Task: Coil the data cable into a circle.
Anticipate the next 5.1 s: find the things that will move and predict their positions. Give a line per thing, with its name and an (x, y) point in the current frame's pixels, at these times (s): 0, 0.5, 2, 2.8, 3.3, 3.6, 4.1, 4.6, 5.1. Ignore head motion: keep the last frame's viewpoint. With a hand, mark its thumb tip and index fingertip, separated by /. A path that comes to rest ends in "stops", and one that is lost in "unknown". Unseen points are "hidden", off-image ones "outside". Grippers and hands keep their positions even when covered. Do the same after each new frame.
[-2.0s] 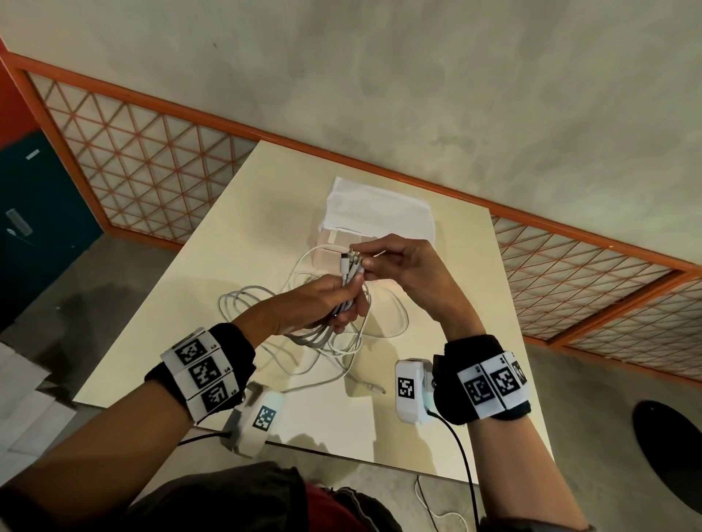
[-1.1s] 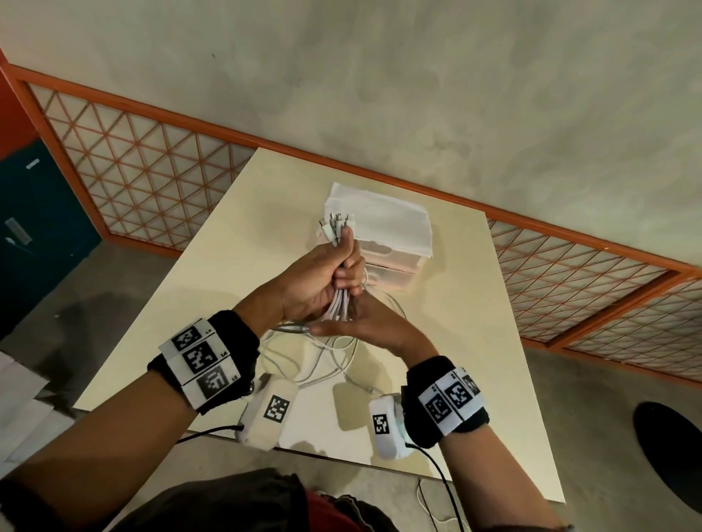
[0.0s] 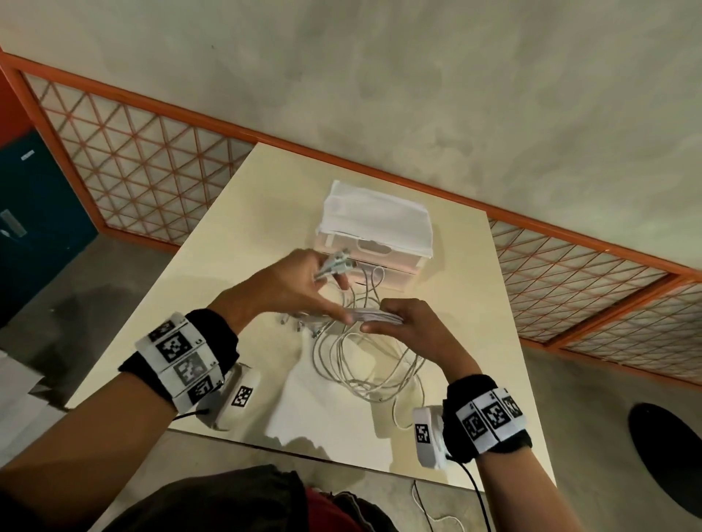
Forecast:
bundle of white data cables: (362, 320) (373, 268) (386, 232) (403, 285) (429, 246) (416, 228) (392, 224) (379, 232) (377, 227)
left hand: (354, 319)/(347, 295) (339, 236)/(330, 244) (360, 189)/(344, 204) (426, 291)/(415, 259) (418, 232)/(415, 240) (397, 204)/(389, 222) (373, 177)/(366, 196) (382, 183)/(369, 203) (368, 169)/(360, 192)
right hand: (361, 325)/(384, 333) (380, 314)/(404, 325) (409, 262)/(427, 295) (428, 254)/(452, 281) (461, 254)/(454, 301) (429, 290)/(443, 313) (403, 344)/(419, 331) (405, 341)/(407, 315) (387, 320)/(384, 338)

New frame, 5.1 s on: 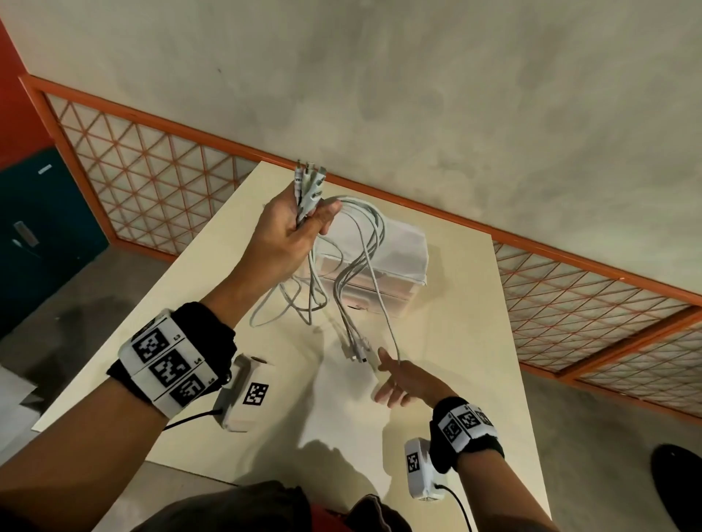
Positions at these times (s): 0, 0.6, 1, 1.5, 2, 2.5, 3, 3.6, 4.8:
bundle of white data cables: (349, 258) (362, 289) (376, 284) (333, 311) (341, 272) (356, 308) (388, 284) (359, 300) (361, 321)
left hand: (340, 196)/(330, 220) (377, 248)/(364, 256) (368, 239)/(364, 258) (377, 225)/(354, 259) (313, 203)/(324, 235) (359, 249)/(359, 302) (345, 232)/(334, 266) (375, 263)/(370, 278) (393, 299)/(389, 322)
right hand: (374, 350)/(371, 368) (375, 281)/(377, 245) (405, 308)/(418, 319) (355, 317)/(378, 247) (347, 272)/(354, 294) (357, 268)/(369, 304) (393, 270)/(396, 310) (374, 264)/(357, 276) (363, 259)/(386, 281)

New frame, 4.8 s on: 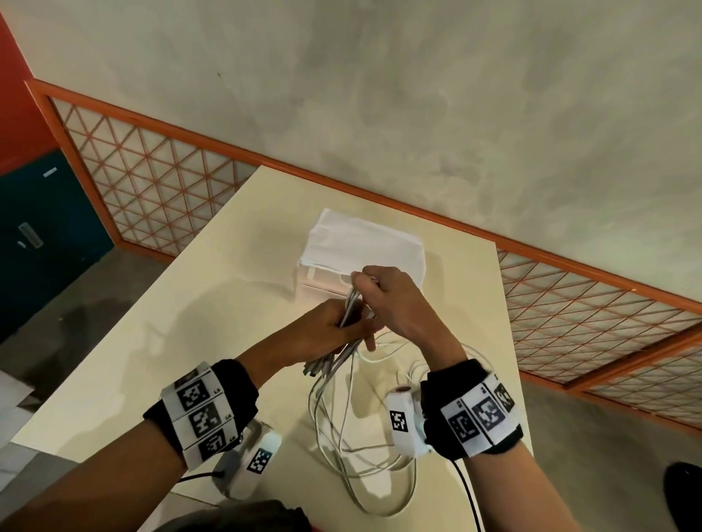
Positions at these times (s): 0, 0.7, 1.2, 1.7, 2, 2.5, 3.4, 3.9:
bundle of white data cables: (344, 340) (340, 304) (321, 315) (318, 314) (332, 311) (343, 302) (369, 304) (368, 313)
left hand: (380, 317)/(374, 343) (355, 263)/(355, 294) (316, 238)/(323, 264) (289, 221)/(303, 252) (321, 225)/(322, 254) (355, 237)/(355, 268) (392, 278)/(375, 315) (378, 263)/(377, 324)
right hand: (349, 274)/(372, 298) (311, 345)/(328, 296) (313, 326)/(302, 323) (340, 346)/(326, 313) (374, 318)/(364, 294) (362, 298)/(376, 286) (369, 310)/(405, 283) (397, 276)/(410, 310)

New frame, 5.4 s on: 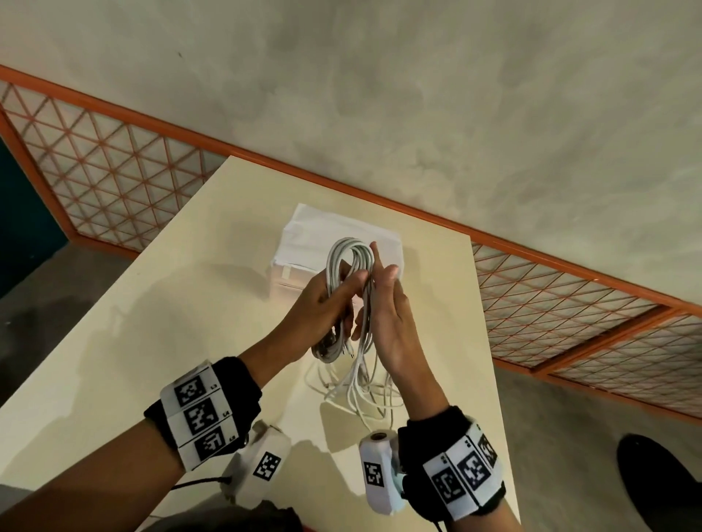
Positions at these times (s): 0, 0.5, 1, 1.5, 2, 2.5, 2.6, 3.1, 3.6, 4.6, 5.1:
bundle of white data cables: (349, 302) (345, 313) (316, 267) (310, 272) (303, 284) (348, 294) (352, 300) (361, 323) (351, 331) (359, 338) (365, 320)
left hand: (367, 271)/(369, 295) (368, 291)/(365, 309) (325, 240)/(330, 260) (322, 237)/(325, 253) (289, 220)/(291, 238) (371, 257)/(365, 274) (379, 265)/(374, 284) (391, 292)/(387, 327) (386, 313)/(360, 336) (384, 314)/(368, 356) (387, 285)/(385, 324)
right hand: (385, 263)/(359, 249) (395, 265)/(355, 249) (347, 294)/(336, 280) (315, 322)/(305, 275) (345, 347)/(333, 313) (365, 339)/(375, 323) (366, 339)/(384, 310) (362, 358)/(392, 284) (392, 343)/(409, 343) (375, 267)/(392, 299) (394, 301)/(376, 302)

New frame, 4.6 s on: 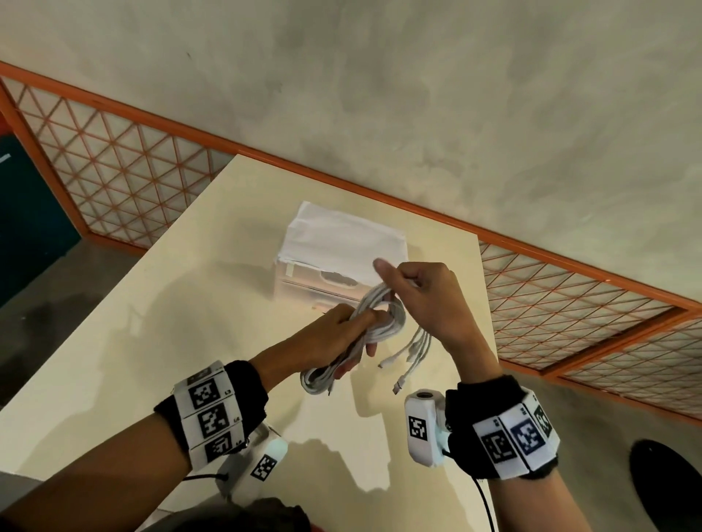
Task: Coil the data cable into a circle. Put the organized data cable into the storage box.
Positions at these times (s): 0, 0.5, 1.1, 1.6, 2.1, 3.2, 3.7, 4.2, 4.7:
bundle of white data cables: (360, 335) (367, 317) (364, 318) (360, 323) (355, 320) (372, 305) (360, 333) (358, 339) (354, 343)
left hand: (385, 311)/(369, 353) (389, 282)/(387, 321) (397, 296)/(405, 311) (390, 302)/(402, 307) (383, 296)/(392, 310) (404, 297)/(396, 304) (376, 245)/(368, 269) (375, 260)/(360, 287) (360, 279)/(355, 300)
right hand: (377, 264)/(394, 296) (396, 299)/(378, 299) (395, 303)/(385, 273) (388, 314)/(371, 284) (384, 288)/(380, 275) (355, 336)/(372, 339) (335, 368)/(353, 369) (343, 372)/(355, 384) (338, 364)/(354, 371)

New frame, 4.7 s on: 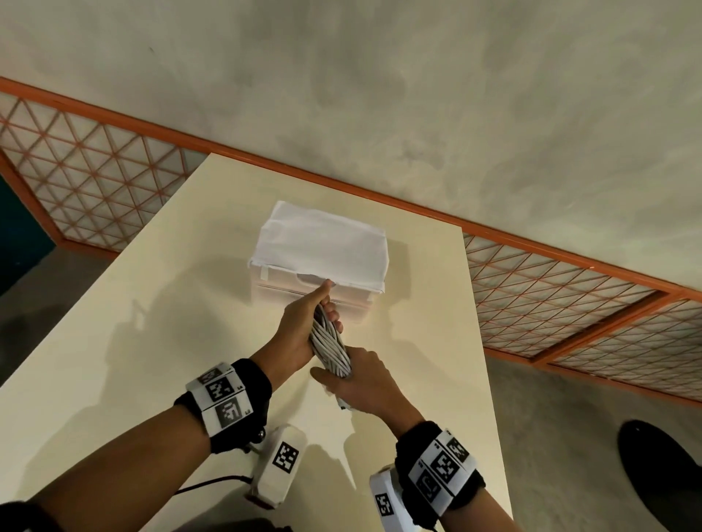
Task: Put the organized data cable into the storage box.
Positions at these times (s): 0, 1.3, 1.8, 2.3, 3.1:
bundle of white data cables: (330, 349) (310, 309) (321, 317) (318, 312) (324, 316)
clear plastic storage box drawer: (285, 299) (289, 320) (284, 320) (284, 317) (290, 319)
left hand: (335, 282)/(329, 304) (287, 330)/(300, 345) stops
right hand: (314, 371)/(332, 377) (319, 330)/(320, 313) (314, 331)/(322, 325) (303, 318)/(337, 314) (322, 332)/(342, 312)

